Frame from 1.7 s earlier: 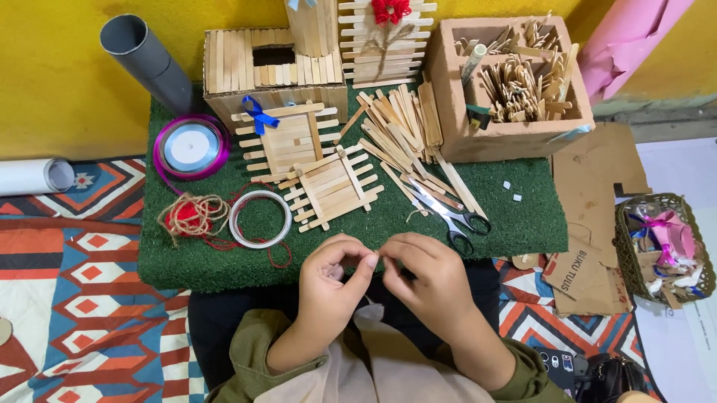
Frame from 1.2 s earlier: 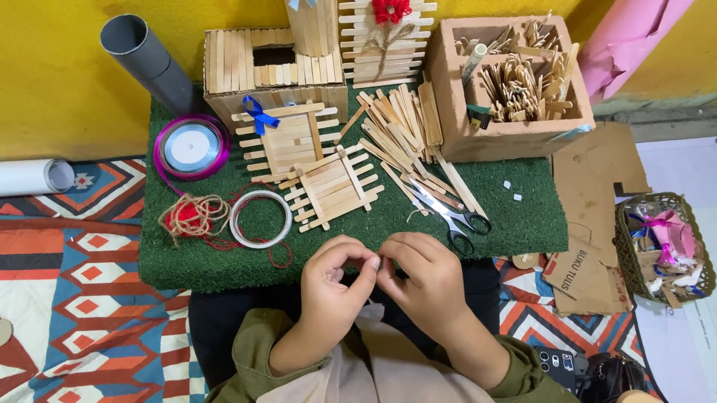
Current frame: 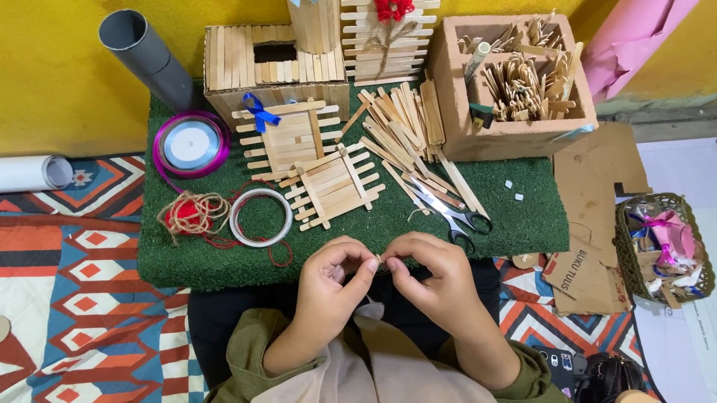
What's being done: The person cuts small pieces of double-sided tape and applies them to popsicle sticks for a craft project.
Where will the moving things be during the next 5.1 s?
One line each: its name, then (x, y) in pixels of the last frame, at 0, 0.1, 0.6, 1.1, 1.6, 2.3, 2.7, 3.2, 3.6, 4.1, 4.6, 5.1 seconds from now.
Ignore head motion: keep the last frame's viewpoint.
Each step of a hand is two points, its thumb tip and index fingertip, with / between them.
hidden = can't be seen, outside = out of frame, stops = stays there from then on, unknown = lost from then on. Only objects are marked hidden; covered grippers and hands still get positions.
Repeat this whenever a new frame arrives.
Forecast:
right hand: (391, 268)/(388, 263) (391, 269)/(389, 262) (385, 266)/(383, 252) (384, 266)/(384, 254) (390, 265)/(384, 259) (390, 267)/(386, 263) (391, 263)/(387, 263) (394, 275)/(396, 269) (391, 269)/(398, 259) (387, 264)/(388, 254) (385, 262)/(384, 254) (382, 257)/(381, 246)

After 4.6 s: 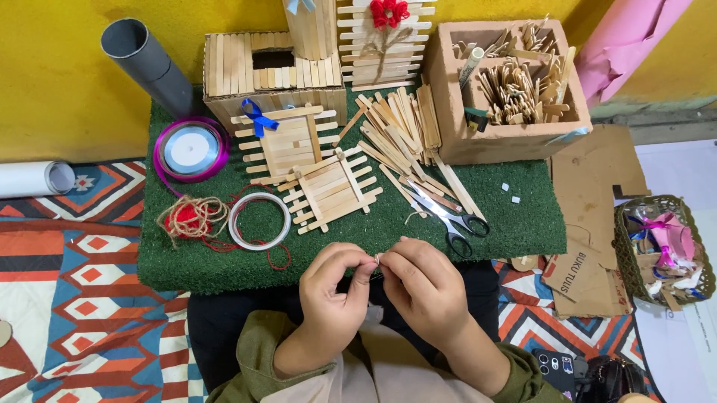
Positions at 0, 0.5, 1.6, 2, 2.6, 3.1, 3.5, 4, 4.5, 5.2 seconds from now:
small white tape backing paper: hidden hidden hidden hidden hidden hidden hidden hidden (384, 256) (435, 219)
right hand: (383, 264)/(383, 256) (381, 259)/(380, 248) (382, 264)/(379, 257) (382, 269)/(384, 258) (384, 268)/(384, 258) (387, 266)/(386, 262) (387, 265)/(387, 257) (385, 267)/(385, 258) (393, 264)/(392, 259) (445, 221)/(442, 216)

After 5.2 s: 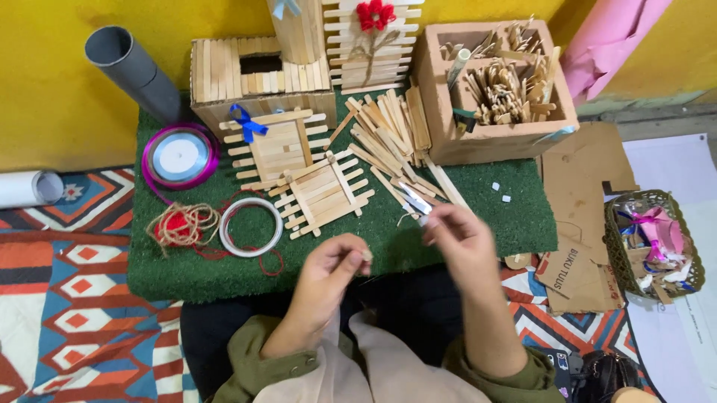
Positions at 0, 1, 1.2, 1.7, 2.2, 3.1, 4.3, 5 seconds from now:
small wooden stick piece with double-sided tape: (366, 255) hidden hidden hidden hidden (351, 208) (348, 206) (340, 204)
small white tape backing paper: (423, 221) (493, 197) stops
left hand: (360, 257)/(363, 254) (303, 237)/(304, 222) (304, 236)/(304, 222) (309, 229)/(309, 217) (347, 215)/(350, 200) (347, 212)/(349, 198) (342, 226)/(332, 201) (334, 225)/(337, 208)
right hand: (434, 222)/(431, 217) (512, 203)/(506, 196) (514, 204)/(508, 196) (513, 203)/(507, 196) (512, 202)/(505, 196) (512, 201)/(507, 193) (522, 200)/(524, 185) (348, 205)/(343, 200)

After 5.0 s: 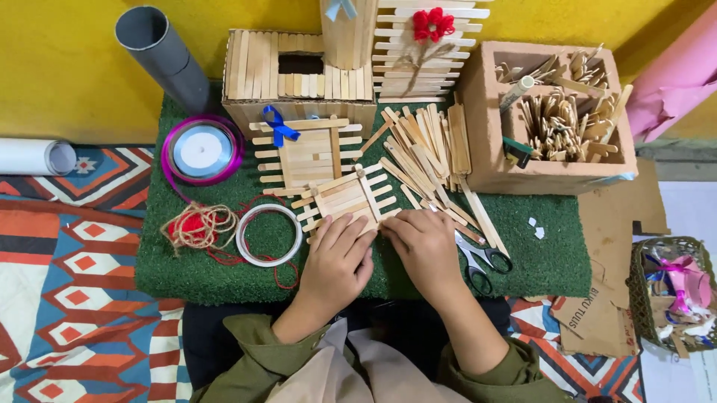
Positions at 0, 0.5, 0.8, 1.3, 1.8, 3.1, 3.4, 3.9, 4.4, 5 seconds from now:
small wooden stick piece with double-sided tape: (380, 225) (380, 226) (379, 228) (385, 224) (391, 215) (381, 225) stops
right hand: (388, 227)/(384, 221) (383, 224)/(382, 223) (386, 221)/(384, 220) (391, 222)/(390, 224) (400, 216)/(399, 215) (384, 230)/(382, 229) (412, 240)/(392, 225) (409, 245)/(383, 227) (406, 238)/(378, 220) (417, 245)/(390, 216)

